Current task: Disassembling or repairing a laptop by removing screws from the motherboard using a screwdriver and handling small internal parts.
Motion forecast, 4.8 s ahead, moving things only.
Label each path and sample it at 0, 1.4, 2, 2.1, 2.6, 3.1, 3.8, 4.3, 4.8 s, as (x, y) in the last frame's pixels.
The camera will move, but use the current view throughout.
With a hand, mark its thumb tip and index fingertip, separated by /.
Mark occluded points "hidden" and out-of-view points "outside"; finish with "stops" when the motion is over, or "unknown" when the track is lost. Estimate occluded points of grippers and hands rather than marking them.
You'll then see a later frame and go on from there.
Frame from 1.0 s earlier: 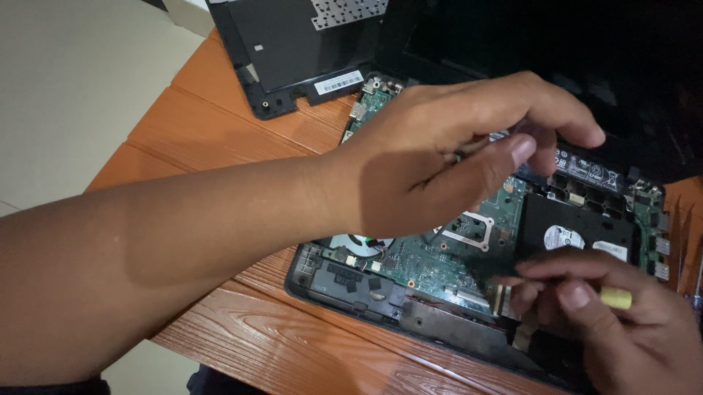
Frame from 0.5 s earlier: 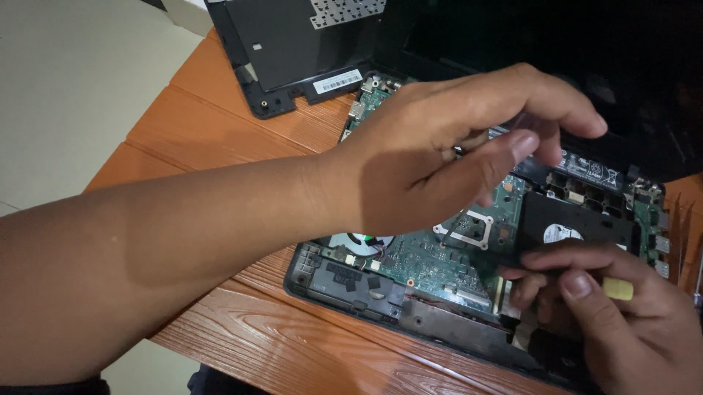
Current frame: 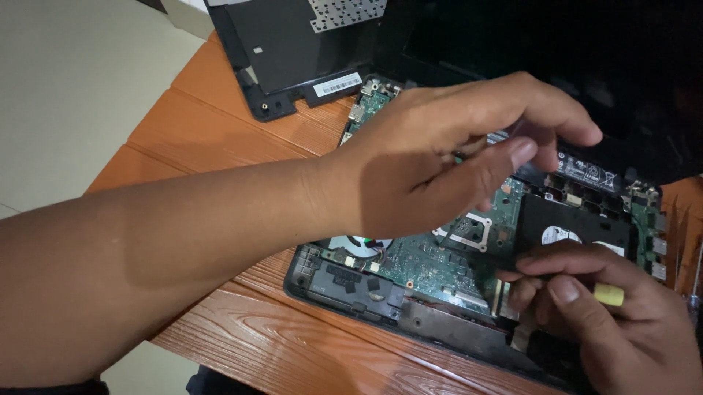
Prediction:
clear purple-handled screwdriver: (483, 189) (489, 162) (500, 157) (500, 156) (506, 119) (501, 100) (521, 138) (482, 133) (529, 235)
black tool with yellow cap: (546, 282) (568, 254) (583, 249) (584, 248) (610, 250) outside outside (613, 281) (595, 280)
left hand: (525, 144)/(586, 138) (519, 113)/(579, 100) (523, 123)/(576, 109) (524, 121)/(575, 106) (528, 81)/(564, 53) (502, 56)/(533, 25) (552, 101)/(571, 48) (508, 49)/(522, 27) (578, 252)/(601, 219)
right hand: (559, 280)/(527, 265) (603, 258)/(565, 255) (636, 251)/(594, 248) (637, 252)/(596, 248) (604, 245)/(609, 240) outside outside (595, 276)/(570, 278) (595, 266)/(570, 272)

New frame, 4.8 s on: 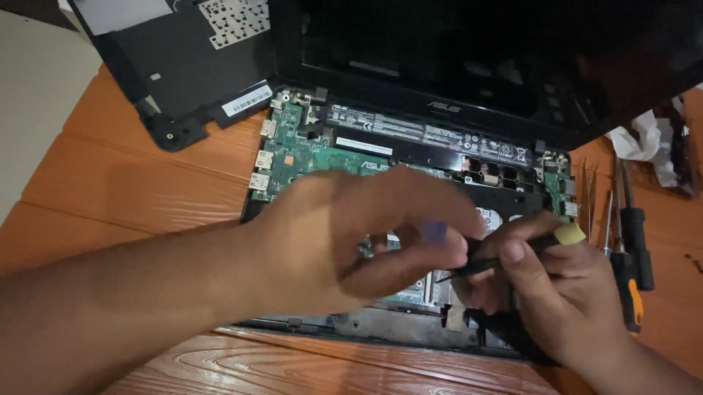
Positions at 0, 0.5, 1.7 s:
clear purple-handled screwdriver: (412, 241) (424, 253) (430, 270)
black tool with yellow cap: (511, 256) (517, 258) (516, 313)
left hand: (449, 254)/(472, 217) (450, 268)/(473, 244) (441, 271)/(488, 277)
right hand: (508, 244)/(492, 251) (508, 248)/(481, 276) (493, 310)/(476, 296)

